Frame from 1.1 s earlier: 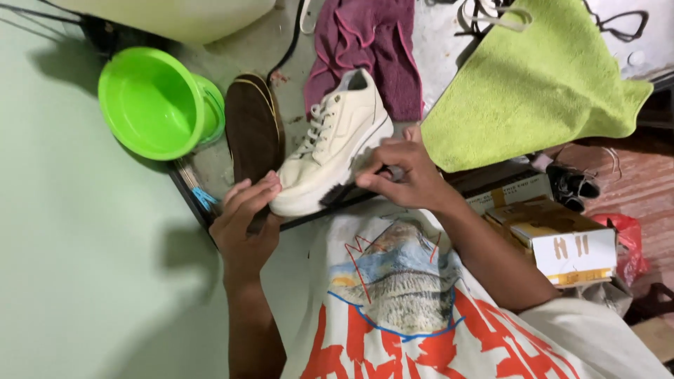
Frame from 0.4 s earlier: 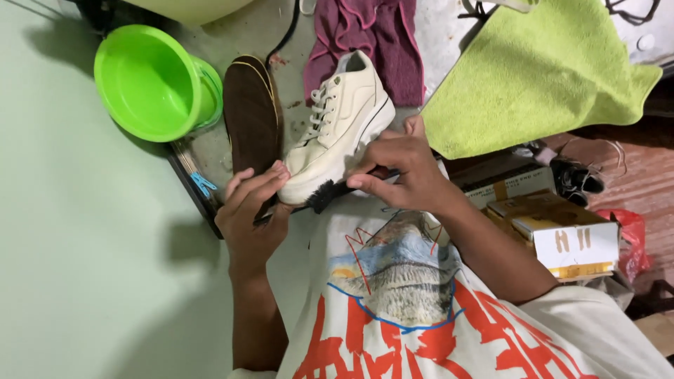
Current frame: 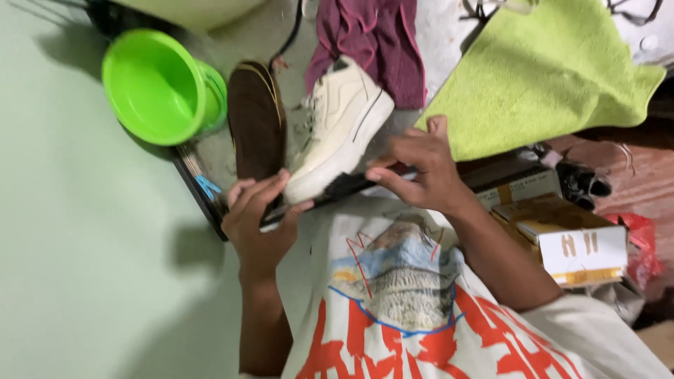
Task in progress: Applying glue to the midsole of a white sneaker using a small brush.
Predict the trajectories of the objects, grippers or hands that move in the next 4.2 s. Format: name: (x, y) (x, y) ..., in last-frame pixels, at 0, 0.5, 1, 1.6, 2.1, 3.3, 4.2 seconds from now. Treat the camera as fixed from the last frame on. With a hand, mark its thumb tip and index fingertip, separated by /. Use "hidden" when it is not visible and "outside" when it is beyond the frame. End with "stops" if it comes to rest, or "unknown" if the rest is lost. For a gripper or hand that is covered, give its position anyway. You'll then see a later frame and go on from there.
white sneaker: (337, 131) (349, 129) (366, 130) (350, 131) (344, 138) (329, 127) (364, 72)
small black brush: (356, 182) (391, 165) (408, 182) (376, 186) (385, 149) (389, 103) (477, 80)
left hand: (312, 197)/(285, 177) (338, 203)/(311, 182) (372, 202)/(368, 188) (333, 208)/(329, 198) (310, 205)/(308, 197) (281, 191)/(273, 182) (363, 71)/(355, 29)
right hand: (367, 171)/(378, 167) (395, 157)/(404, 154) (424, 168)/(428, 174) (385, 173)/(395, 180) (385, 145)/(394, 154) (400, 102)/(403, 105) (491, 94)/(490, 82)

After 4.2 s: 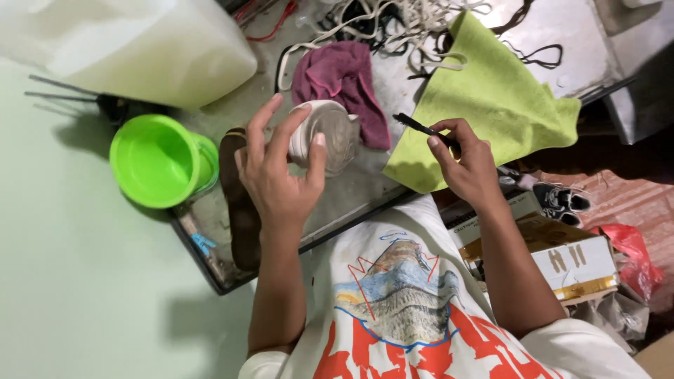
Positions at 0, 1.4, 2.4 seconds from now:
white sneaker: (321, 137) (365, 153) (351, 153)
small black brush: (423, 128) outside (383, 138)
left hand: (320, 136)/(309, 108) (378, 199)/(353, 141) (361, 173)/(317, 171)
right hand: (436, 139)/(434, 129) outside (408, 128)/(402, 130)

